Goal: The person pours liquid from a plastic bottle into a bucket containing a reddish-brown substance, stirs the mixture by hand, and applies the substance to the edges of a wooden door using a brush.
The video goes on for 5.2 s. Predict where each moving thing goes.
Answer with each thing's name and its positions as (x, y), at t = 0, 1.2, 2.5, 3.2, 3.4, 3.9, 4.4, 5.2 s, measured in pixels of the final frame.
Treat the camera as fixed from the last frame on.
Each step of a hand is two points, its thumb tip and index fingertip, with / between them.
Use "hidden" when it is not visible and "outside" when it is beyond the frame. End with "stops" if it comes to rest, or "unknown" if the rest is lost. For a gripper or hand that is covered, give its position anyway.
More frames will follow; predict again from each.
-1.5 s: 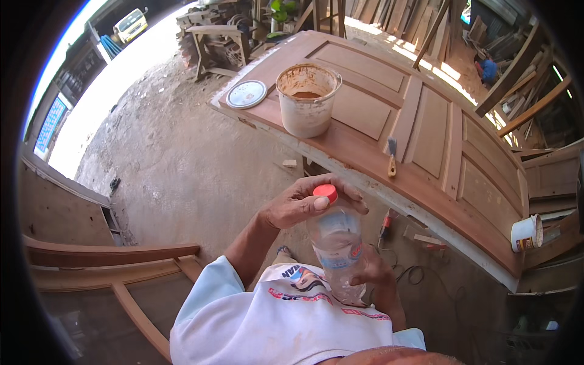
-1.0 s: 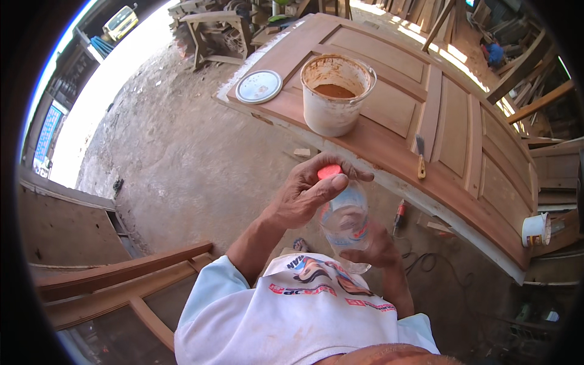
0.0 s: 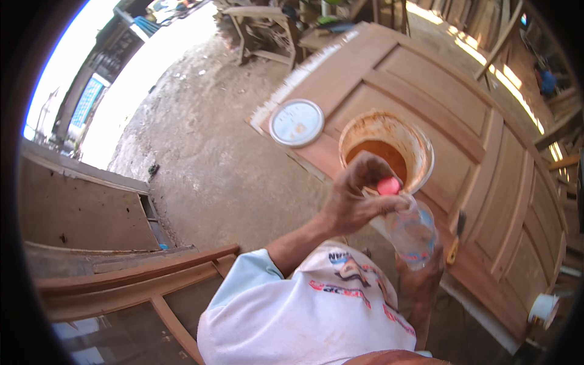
clear plastic water bottle with blue label: (412, 232) (444, 196) (448, 185) (455, 182) (455, 180) stops
red bottle cap: (389, 186) (364, 140) (339, 127) stops
left hand: (399, 206)/(388, 172) (371, 144)/(369, 129) (329, 134)/(339, 111) unknown
right hand: (399, 253)/(433, 227) (440, 227)/(463, 195) (460, 219)/(473, 174) (472, 217)/(479, 168) (473, 216)/(479, 166) stops

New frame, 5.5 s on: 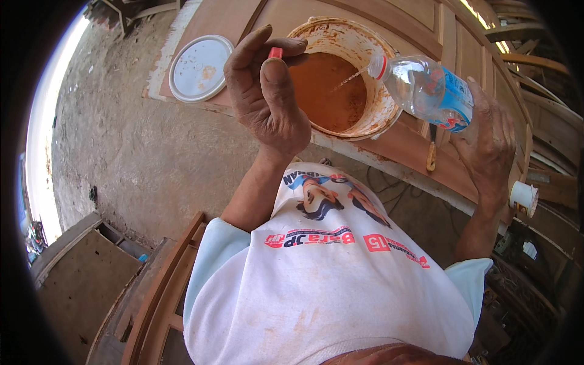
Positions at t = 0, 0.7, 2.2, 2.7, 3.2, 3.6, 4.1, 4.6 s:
clear plastic water bottle with blue label: (433, 93) (434, 94) (423, 156) (415, 224) (385, 292) (416, 319) (428, 343) (441, 318)
red bottle cap: (276, 53) (273, 54) (422, 132) (421, 195) (408, 278) (435, 310) (452, 316) (465, 320)
left hand: (264, 70)/(262, 31) (258, 74)/(263, 31) (425, 151)/(433, 117) (417, 207)/(430, 183) (402, 281)/(417, 272) (431, 313)/(445, 307) (455, 340)/(450, 342) (470, 323)/(474, 320)
right hand: (458, 131)/(469, 80) (462, 132)/(471, 84) (410, 176)/(442, 143) (391, 231)/(423, 200) (363, 295)/(382, 263) (381, 311)/(407, 288) (400, 334)/(417, 314) (411, 313)/(435, 291)

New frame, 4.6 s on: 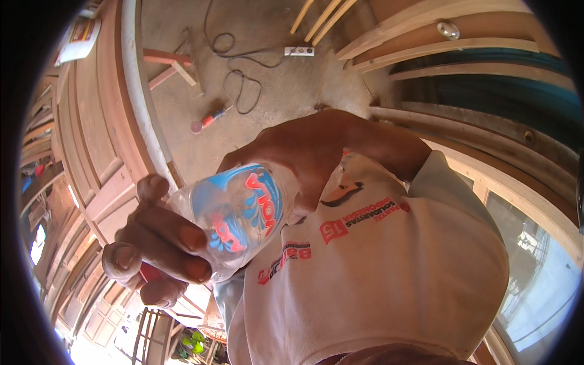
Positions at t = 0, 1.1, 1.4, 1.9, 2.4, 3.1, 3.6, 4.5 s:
clear plastic water bottle with blue label: (235, 217) (344, 25) (341, 26) (347, 32) (340, 27) (340, 27) hidden hidden
red bottle cap: (155, 274) (364, 33) hidden hidden hidden hidden hidden hidden
putty knife with yellow handle: (176, 251) (176, 251) (176, 251) (176, 251) (176, 251) (176, 251) (172, 242) (216, 327)
left hand: (157, 314)/(106, 239) (289, 131)/(286, 134) (297, 154)/(298, 163) (294, 152)/(295, 162) (304, 155)/(305, 162) (352, 229)/(352, 224) (294, 275)/(291, 271) (244, 322)/(232, 336)
right hand: (294, 220)/(228, 190) (354, 32)/(363, 35) (350, 22)/(360, 21) (353, 32)/(360, 29) (349, 57)/(349, 51) (299, 126)/(298, 121) (179, 235)/(165, 235) (207, 324)/(207, 326)

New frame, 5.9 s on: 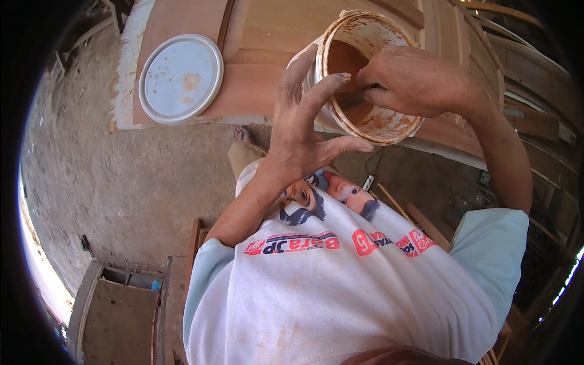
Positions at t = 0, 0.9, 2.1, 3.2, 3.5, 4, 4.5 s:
putty knife with yellow handle: (354, 97) hidden (355, 103) (333, 33) hidden hidden hidden
left hand: (366, 151)/(348, 77) (358, 153)/(336, 77) (363, 154)/(343, 78) (361, 153)/(338, 76) (367, 152)/(348, 77) stops
right hand: (372, 91)/(373, 90) (360, 100)/(365, 99) (389, 93)/(392, 94) (358, 62)/(361, 60) (388, 89)/(388, 89) (367, 55)/(368, 53) (404, 77)/(408, 75)

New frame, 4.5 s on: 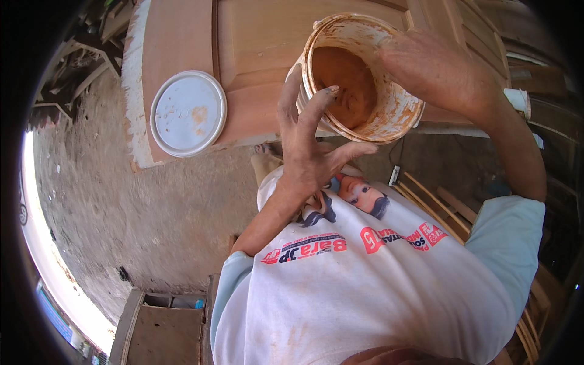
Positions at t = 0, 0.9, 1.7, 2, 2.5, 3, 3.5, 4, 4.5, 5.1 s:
putty knife with yellow handle: hidden hidden hidden (353, 81) (382, 113) (373, 108) (363, 102) (353, 96) (361, 124) hidden
round white bucket lid: (188, 113) (188, 113) (188, 113) (188, 113) (188, 104) (124, 165) (134, 137) (175, 51) (183, 52) (191, 49)
left hand: (372, 154)/(336, 89) (371, 149)/(336, 87) (370, 151)/(338, 89) (370, 152)/(338, 90) (204, 101)/(168, 89) (114, 197)/(106, 191) (117, 167)/(113, 158) (137, 63)/(133, 56) (147, 63)/(143, 58) (170, 56)/(161, 50)
right hand: (394, 70)/(398, 68) (360, 80)/(363, 74) (381, 74)/(385, 74) (367, 68)/(368, 69) (397, 109)/(395, 108) (381, 91)/(384, 90) (378, 79)/(383, 79) (371, 78)/(375, 79) (380, 128)/(386, 120) (377, 118)/(377, 109)

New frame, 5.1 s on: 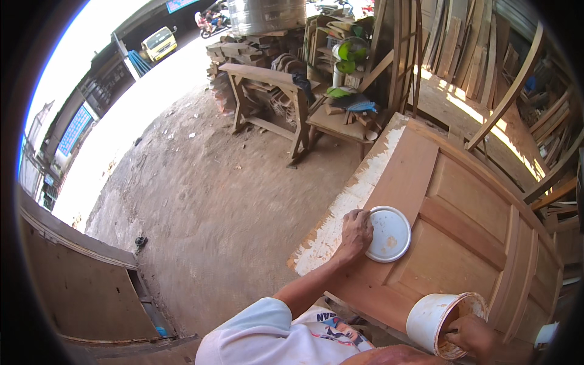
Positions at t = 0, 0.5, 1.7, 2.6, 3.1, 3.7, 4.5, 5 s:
putty knife with yellow handle: hidden hidden hidden (443, 335) (439, 338) (439, 334) (438, 321) hidden
round white bucket lid: (386, 234) (387, 232) (379, 229) (380, 229) (381, 229) (378, 227) stops
left hand: (369, 221)/(368, 211) (368, 220)/(367, 209) (361, 212)/(359, 204) (363, 214)/(361, 204) (364, 213)/(361, 203) (361, 212)/(360, 202) (360, 211)/(359, 201) (356, 214)/(355, 203)
right hand: (448, 339)/(450, 335) (457, 325)/(458, 327) (466, 314)/(466, 316) (451, 340)/(451, 341) (444, 340)/(447, 344) (440, 342)/(443, 342) (442, 336)/(444, 339) (431, 328)/(432, 328)

